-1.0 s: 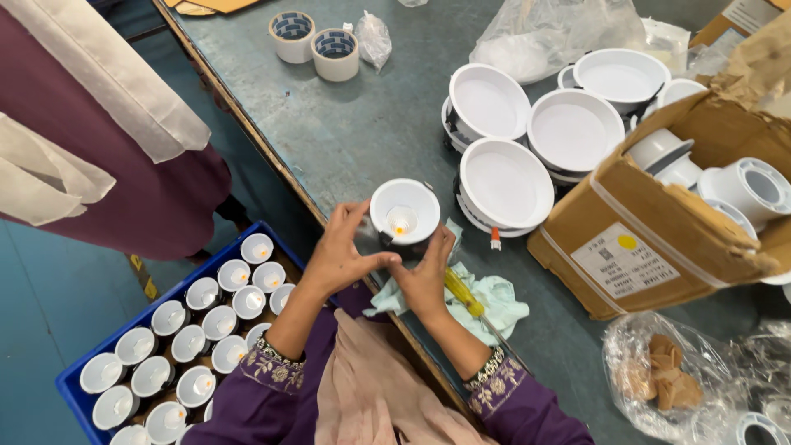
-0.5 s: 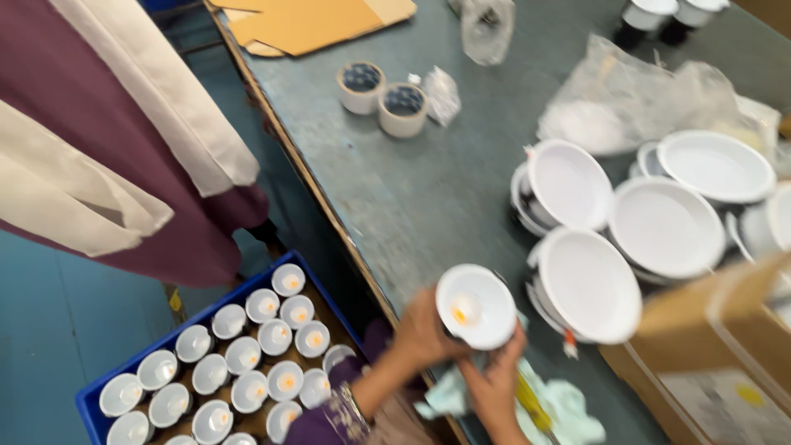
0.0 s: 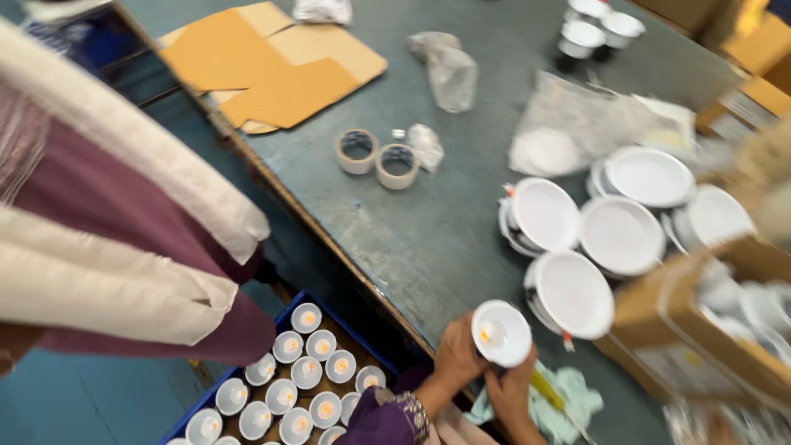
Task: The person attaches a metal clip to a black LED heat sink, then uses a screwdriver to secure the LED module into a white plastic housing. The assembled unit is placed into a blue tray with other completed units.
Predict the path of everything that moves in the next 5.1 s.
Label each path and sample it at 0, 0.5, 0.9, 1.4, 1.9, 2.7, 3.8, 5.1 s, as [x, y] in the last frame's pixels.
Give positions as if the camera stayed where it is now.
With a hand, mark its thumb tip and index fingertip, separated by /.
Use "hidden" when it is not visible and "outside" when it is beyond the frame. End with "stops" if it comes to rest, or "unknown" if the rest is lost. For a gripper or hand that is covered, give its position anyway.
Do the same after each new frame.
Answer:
white LED housing with black heat sink: [501, 335] [498, 340] [494, 339] [502, 341] [504, 344] [579, 100] [612, 68] hidden
left hand: [509, 350]/[487, 303] [509, 357]/[489, 304] [509, 356]/[489, 303] [511, 358]/[497, 302] [482, 349]/[480, 279] [434, 206]/[419, 180] [417, 226]/[405, 199] outside
right hand: [486, 359]/[522, 325] [509, 438]/[531, 404] [503, 441]/[524, 405] [501, 440]/[523, 401] [484, 385]/[501, 354] [577, 105]/[589, 104] [582, 80]/[631, 43] outside

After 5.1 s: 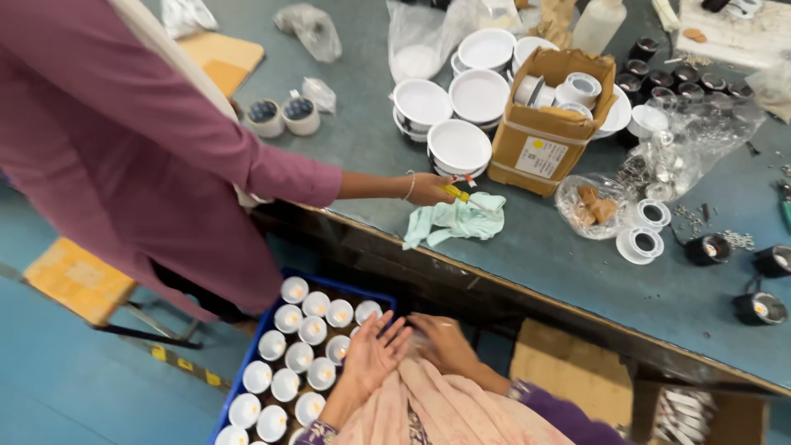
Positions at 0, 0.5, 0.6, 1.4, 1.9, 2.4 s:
left hand: [372, 311]/[393, 308] [375, 312]/[382, 323] [385, 325]/[391, 333] [392, 345]/[381, 341] [364, 362]/[360, 366] [361, 444]/outside
right hand: [407, 346]/[399, 305] [513, 297]/[525, 246] [516, 290]/[526, 240] [522, 289]/[528, 245] [521, 285]/[529, 241] [522, 278]/[533, 244]

